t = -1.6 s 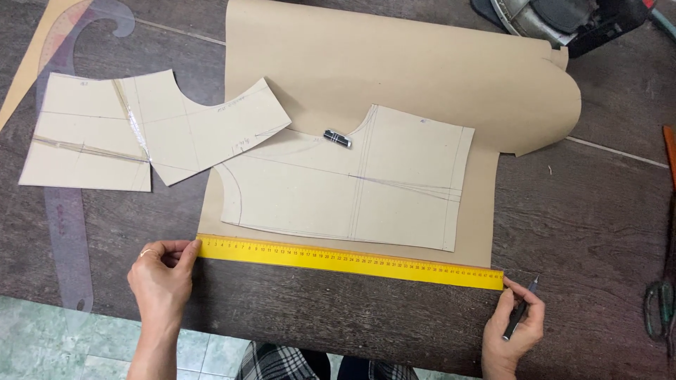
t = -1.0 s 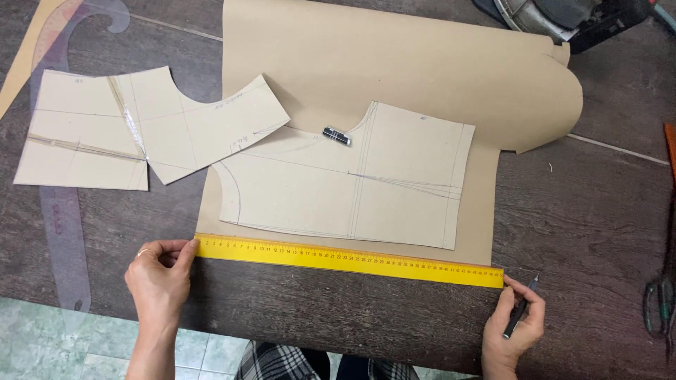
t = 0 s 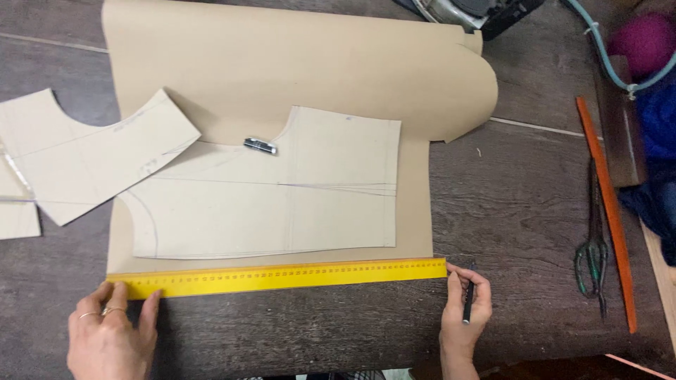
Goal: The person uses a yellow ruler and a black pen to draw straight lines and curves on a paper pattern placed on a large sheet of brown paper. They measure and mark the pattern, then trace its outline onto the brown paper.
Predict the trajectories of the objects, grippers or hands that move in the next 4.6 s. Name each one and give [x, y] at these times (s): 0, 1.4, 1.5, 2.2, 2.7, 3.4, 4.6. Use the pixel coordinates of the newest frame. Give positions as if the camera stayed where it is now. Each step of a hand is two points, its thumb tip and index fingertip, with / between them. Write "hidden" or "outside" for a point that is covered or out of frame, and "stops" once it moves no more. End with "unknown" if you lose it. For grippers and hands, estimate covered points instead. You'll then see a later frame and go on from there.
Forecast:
black pen: [469, 296] [474, 299] [473, 298] [426, 301] stops
left hand: [155, 291]/[121, 282] [156, 291]/[121, 280] [156, 291]/[122, 280] [158, 293]/[122, 283] [158, 294]/[121, 281] [160, 296]/[120, 282] [244, 286]/[149, 280]
right hand: [457, 276]/[459, 273] [460, 281]/[462, 281] [460, 281]/[462, 280] [413, 286]/[412, 284] [410, 280]/[409, 280] [412, 284]/[411, 284] [408, 285]/[405, 282]

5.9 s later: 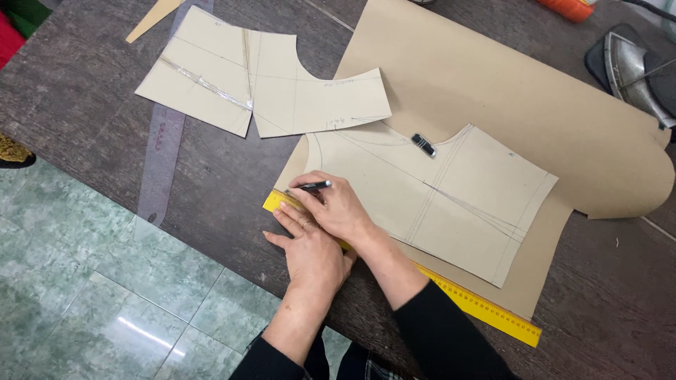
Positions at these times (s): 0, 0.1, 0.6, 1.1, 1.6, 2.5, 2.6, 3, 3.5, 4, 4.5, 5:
yellow ruler: [399, 266] [399, 266] [393, 264] [388, 263] [385, 262] [376, 261] [375, 261] [378, 261] [382, 261] [381, 262] [379, 271] [371, 296]
black pen: [311, 187] [319, 190] [467, 268] [501, 335] [500, 334] [461, 265] [459, 266] [477, 274] [573, 324] [577, 324] [616, 375] [581, 334]
left hand: [354, 258]/[299, 210] [356, 258]/[300, 210] [352, 255]/[298, 213] [353, 252]/[287, 208] [426, 326]/[426, 278] [419, 303]/[407, 278] [418, 302]/[406, 276] [431, 309]/[439, 295] [434, 309]/[465, 298] [434, 323]/[465, 299] [377, 284]/[395, 258] [379, 290]/[373, 281]
right hand: [295, 190]/[290, 186] [303, 194]/[299, 190] [449, 266]/[439, 263] [486, 330]/[485, 310] [491, 335]/[486, 314] [449, 262]/[439, 261] [446, 261]/[437, 259] [464, 272]/[452, 270] [555, 315]/[542, 317] [564, 318]/[550, 323] [609, 358]/[595, 342] [579, 319]/[562, 303]

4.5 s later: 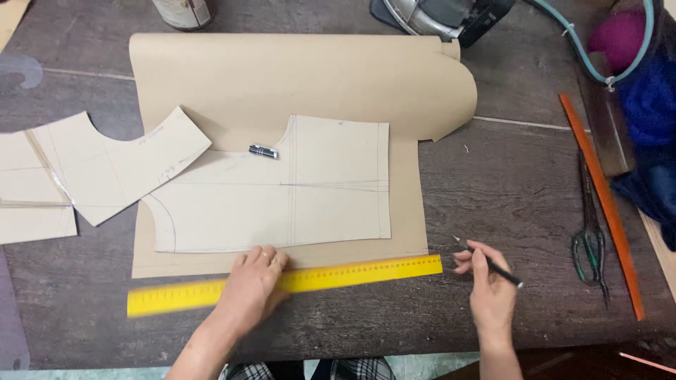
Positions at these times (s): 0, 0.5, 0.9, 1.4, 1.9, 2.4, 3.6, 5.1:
yellow ruler: [287, 282] [281, 311] stops
black pen: [489, 263] [445, 246] [418, 223] [414, 219] [409, 220] [404, 220] [413, 211] [503, 137]
cream bodice pattern piece with drawn dart: [274, 192] [274, 192] [274, 192] [284, 202] [281, 207] [277, 208] [283, 209] [305, 213]
cream bodice pattern piece with taped darts: [80, 173] [80, 173] [80, 173] [80, 173] [80, 173] [80, 173] [44, 152] [28, 151]
left hand: [285, 295]/[289, 264] [277, 304]/[269, 298] [144, 236]/[139, 235] [167, 248]/[165, 249] [184, 271]/[183, 243] [225, 281]/[213, 250] [133, 159]/[134, 146] [269, 272]/[259, 253]
right hand: [478, 252]/[468, 244] [437, 235]/[425, 228] [397, 216]/[408, 211] [391, 220]/[400, 216] [388, 226]/[393, 221] [384, 228]/[388, 222] [391, 211]/[396, 207] [470, 143]/[487, 131]

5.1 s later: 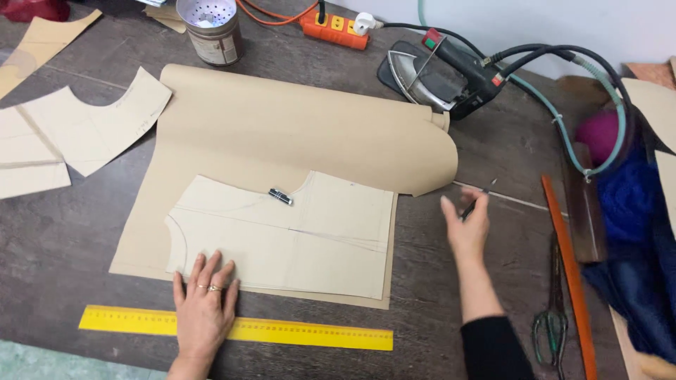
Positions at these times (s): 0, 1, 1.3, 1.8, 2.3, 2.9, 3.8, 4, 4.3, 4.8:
black pen: [474, 202] [408, 267] [409, 265] [417, 257] [415, 242] stops
cream bodice pattern piece with drawn dart: [283, 236] [294, 237] [291, 235] [289, 234] [290, 234] [294, 233] stops
left hand: [238, 284]/[232, 265] [245, 276]/[237, 261] [245, 277]/[234, 261] [244, 276]/[235, 258] [245, 275]/[229, 253] [241, 271]/[217, 251] [240, 271]/[216, 251] stops
right hand: [445, 201]/[462, 194] [387, 262]/[397, 256] [386, 260]/[394, 257] [398, 247]/[402, 247] [389, 246]/[398, 242] [395, 245]/[403, 246] stops

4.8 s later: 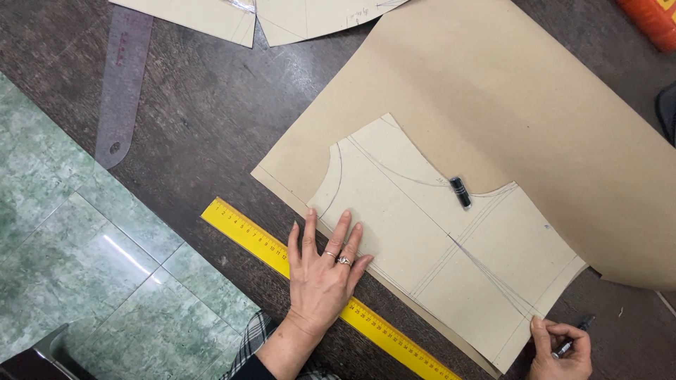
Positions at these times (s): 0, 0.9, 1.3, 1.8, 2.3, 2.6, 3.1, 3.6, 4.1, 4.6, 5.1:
black pen: [570, 340] [570, 340] [570, 339] [571, 339] [572, 337] [572, 339] [574, 331] [585, 330] stops
left hand: [374, 255]/[360, 225] [373, 256]/[362, 225] [372, 255]/[355, 221] [369, 251]/[335, 216] [368, 254]/[338, 218] [368, 255]/[342, 218] [372, 254]/[348, 207] stops

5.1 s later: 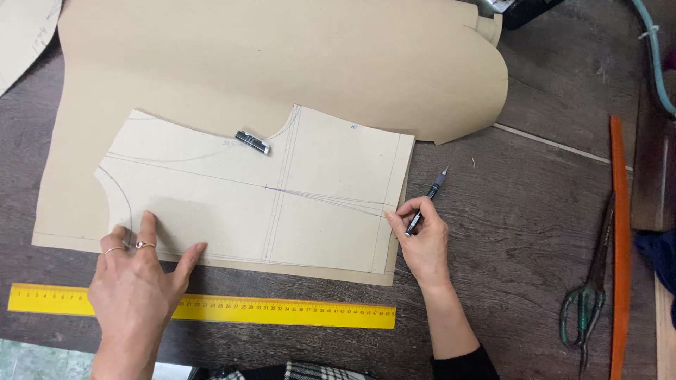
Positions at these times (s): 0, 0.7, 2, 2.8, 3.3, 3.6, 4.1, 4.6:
black pen: [427, 203] [426, 203] [428, 203] [428, 203] [428, 204] [437, 207] [242, 206] [228, 212]
cream bodice pattern piece with drawn dart: [261, 194] [260, 194] [261, 196] [262, 195] [262, 197] [267, 198] [265, 195] [246, 200]
left hand: [202, 247]/[147, 215] [201, 248]/[146, 215] [229, 252]/[148, 209] [229, 252]/[147, 208] [230, 252]/[147, 208] [233, 250]/[151, 207] [238, 253]/[158, 210] [231, 251]/[157, 222]
right hand: [388, 214]/[400, 217] [388, 214]/[400, 217] [390, 213]/[403, 216] [389, 213]/[402, 217] [390, 213]/[402, 217] [386, 211]/[395, 208] [229, 241]/[216, 213] [219, 248]/[204, 221]

